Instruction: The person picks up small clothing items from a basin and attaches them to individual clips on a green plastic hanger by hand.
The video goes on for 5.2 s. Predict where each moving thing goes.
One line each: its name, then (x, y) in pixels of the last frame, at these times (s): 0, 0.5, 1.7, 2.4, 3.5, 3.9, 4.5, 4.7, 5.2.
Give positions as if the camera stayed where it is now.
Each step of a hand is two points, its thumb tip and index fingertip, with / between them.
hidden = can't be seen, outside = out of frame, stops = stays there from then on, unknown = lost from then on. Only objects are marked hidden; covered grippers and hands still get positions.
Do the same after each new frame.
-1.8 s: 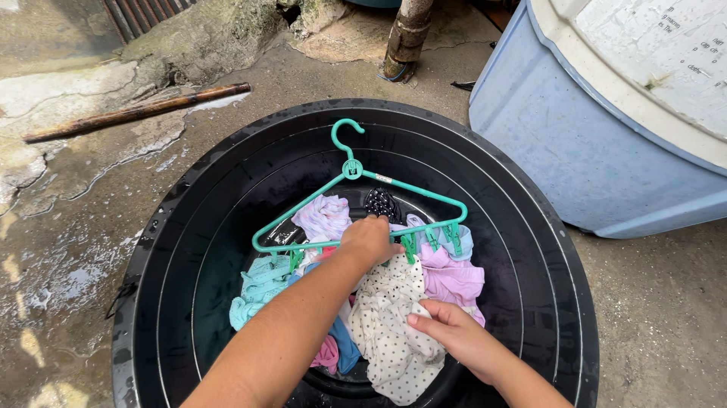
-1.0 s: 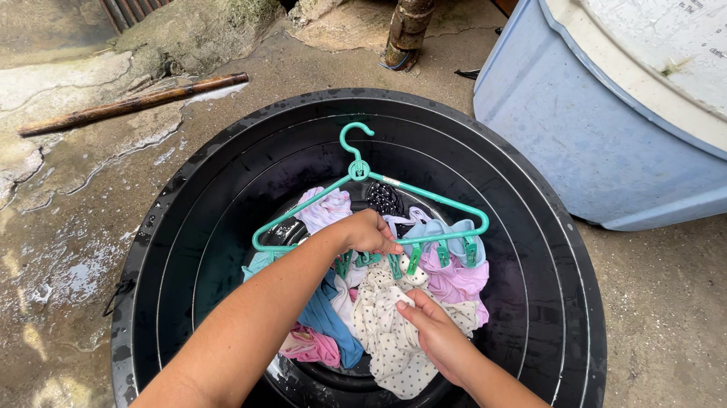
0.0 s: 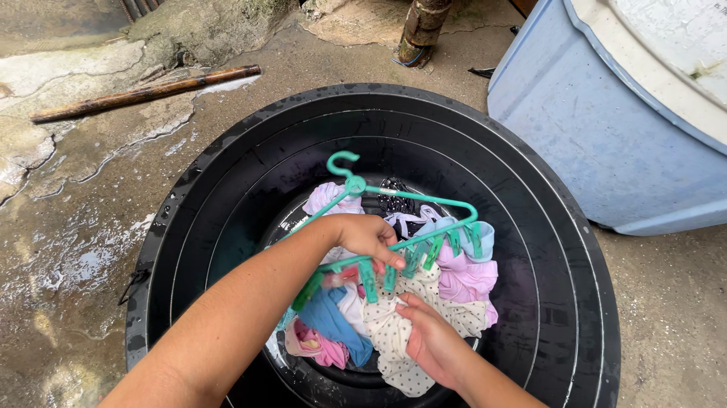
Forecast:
green plastic clip hanger: (368, 222) (370, 220) (388, 177) (378, 185) stops
cream polka-dot garment: (403, 329) (401, 328) (405, 312) (403, 316) (414, 320) stops
blue underwear: (335, 322) (335, 322) (335, 322) (320, 357) (383, 367) outside outside (322, 383) (281, 359)
pink patterned underwear: (318, 345) (318, 345) (318, 345) (318, 345) (318, 345) (324, 341) (272, 308) stops
left hand: (402, 269)/(384, 262) (409, 259)/(397, 261) (379, 213)/(386, 214) (307, 319)/(318, 304) (326, 281)/(325, 258) (301, 349)/(315, 343) (368, 357)/(381, 312) (363, 326)/(370, 303) (345, 224)/(347, 242)
right hand: (400, 308)/(388, 295) (411, 297)/(396, 276) (422, 313)/(427, 289) (398, 332)/(398, 287) (434, 295)/(414, 285) (405, 363)/(414, 354) (389, 323)/(386, 326) (400, 295)/(398, 299) (396, 336)/(400, 315)

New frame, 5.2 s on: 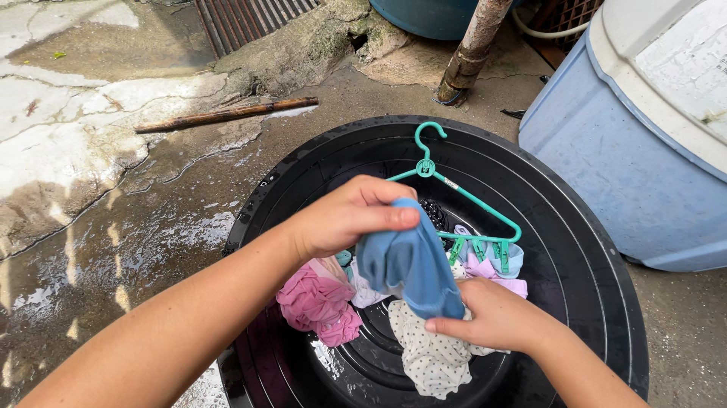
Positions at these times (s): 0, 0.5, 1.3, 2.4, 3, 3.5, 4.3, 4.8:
blue underwear: (407, 261) (458, 253) (377, 293) (398, 291) (394, 285) (392, 289) (389, 268) (377, 323)
left hand: (411, 216)/(408, 232) (369, 282)/(371, 253) (393, 294)/(400, 308) (388, 272)/(393, 258) (410, 262)/(400, 247) (417, 258)/(405, 257) (391, 237)/(402, 225) (301, 296)/(312, 282)
right hand: (434, 327)/(436, 313) (550, 246)/(529, 248) (418, 328)/(403, 303) (420, 297)/(412, 291) (421, 287)/(419, 288) (422, 292)/(418, 291) (423, 292)/(422, 277) (418, 299)/(413, 285)

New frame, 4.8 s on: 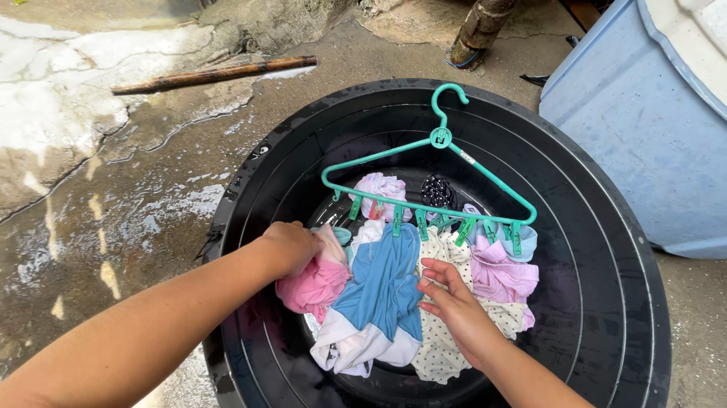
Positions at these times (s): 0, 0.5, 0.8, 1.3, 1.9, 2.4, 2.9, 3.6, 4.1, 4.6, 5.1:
pink patterned underwear: (315, 279) (361, 285) (376, 267) (417, 268) (413, 268) (364, 311) (373, 306) (368, 318) (357, 264) (361, 292) (353, 298)
left hand: (298, 272)/(310, 257) (430, 233)/(435, 243) (384, 168)/(380, 161) (358, 277)/(366, 235) (435, 234)/(433, 235) (388, 265)/(379, 253) (391, 316)/(394, 312) (421, 290)/(420, 281) (388, 200)/(381, 196) (353, 282)/(348, 287) (357, 272)/(357, 261)
right hand: (426, 281)/(421, 264) (387, 292)/(391, 255) (445, 291)/(439, 275) (515, 222)/(489, 214) (421, 300)/(432, 250) (453, 317)/(451, 296) (419, 338)/(416, 321) (407, 303)/(407, 281) (407, 267)/(390, 261) (435, 300)/(425, 251) (396, 291)/(396, 286)

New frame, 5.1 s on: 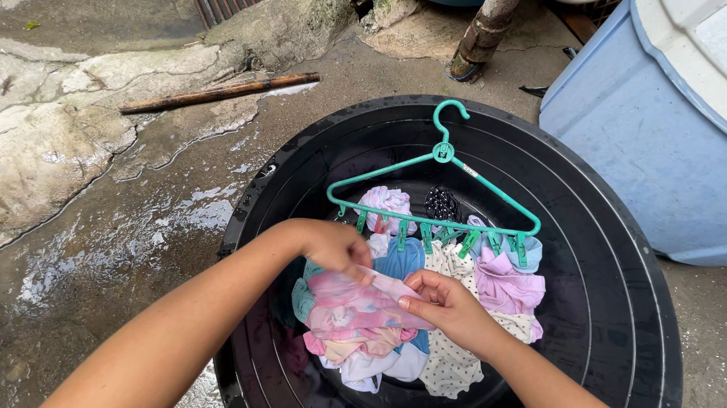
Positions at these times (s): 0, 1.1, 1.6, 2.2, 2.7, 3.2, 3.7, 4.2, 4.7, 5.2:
green plastic clip hanger: (437, 188) (434, 208) (428, 217) (425, 205) (489, 278) (470, 295) (452, 280) stops
cream polka-dot garment: (454, 331) (454, 331) (454, 331) (454, 331) (459, 308) (450, 329) stops
pink patterned underwear: (361, 312) (366, 318) (364, 319) (363, 317) (364, 327) (355, 321) stops
lavender patterned underwear: (385, 209) (385, 209) (385, 209) (385, 209) (385, 209) (385, 209) (394, 211) (383, 191) (462, 221) (462, 206)
left hand: (365, 286)/(364, 276) (414, 260)/(397, 260) (417, 272)/(401, 269) (395, 249)/(390, 244) (418, 292)/(427, 285) (406, 308)/(403, 302) (367, 227)/(391, 204) (383, 177)/(374, 167) (436, 208)/(425, 190) (421, 186)/(401, 169)
right hand: (403, 304)/(403, 299) (421, 289)/(410, 281) (426, 281)/(412, 272) (415, 332)/(412, 309) (409, 387)/(392, 358) (434, 333)/(435, 304) (446, 346)/(434, 317) (451, 306)/(447, 285) (494, 238)/(478, 222) (542, 243)/(541, 207)

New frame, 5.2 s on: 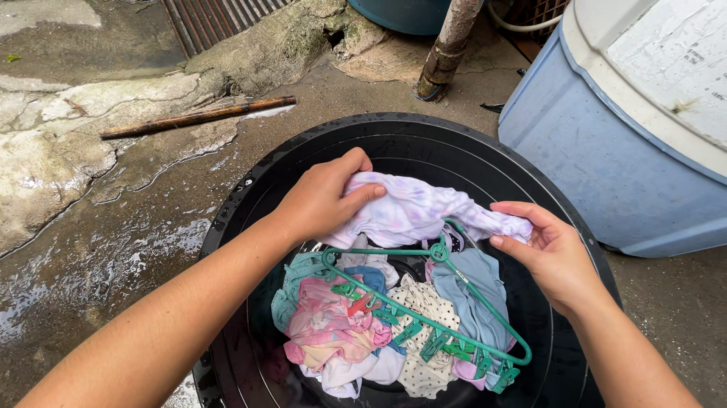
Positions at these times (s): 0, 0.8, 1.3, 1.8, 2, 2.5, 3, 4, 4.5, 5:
lavender patterned underwear: (418, 212) (436, 206) (444, 235) (429, 194) (429, 214) (344, 226) (69, 239) (223, 260) (349, 228) (391, 173)
left hand: (379, 195)/(362, 180) (345, 193)/(334, 193) (438, 253)/(447, 221) (416, 133)/(384, 119) (398, 183)/(399, 182) (374, 244)/(351, 204) (37, 221)/(73, 199) (245, 247)/(258, 250) (307, 188)/(300, 176) (415, 91)/(416, 90)
right hand: (493, 243)/(491, 210) (601, 211)/(595, 209) (490, 223)/(484, 215) (444, 236)/(446, 217) (427, 239)/(432, 211) (391, 223)/(320, 236) (37, 239)/(25, 217) (160, 335)/(149, 330) (395, 220)/(386, 214) (444, 233)/(443, 187)

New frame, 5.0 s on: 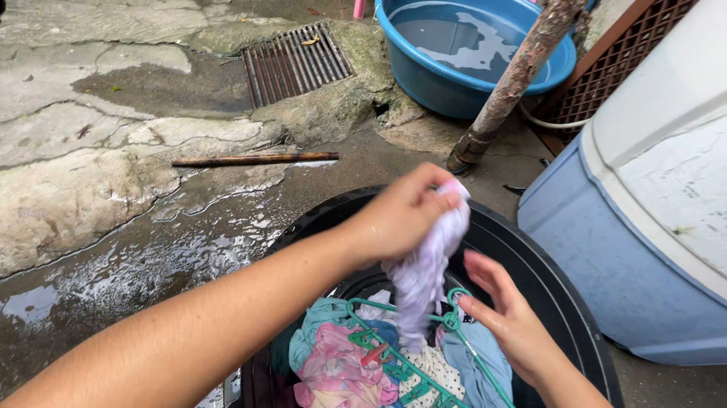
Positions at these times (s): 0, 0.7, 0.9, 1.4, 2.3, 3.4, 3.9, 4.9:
lavender patterned underwear: (429, 255) outside hidden hidden hidden hidden hidden hidden
right hand: (462, 305)/(464, 265) outside unknown

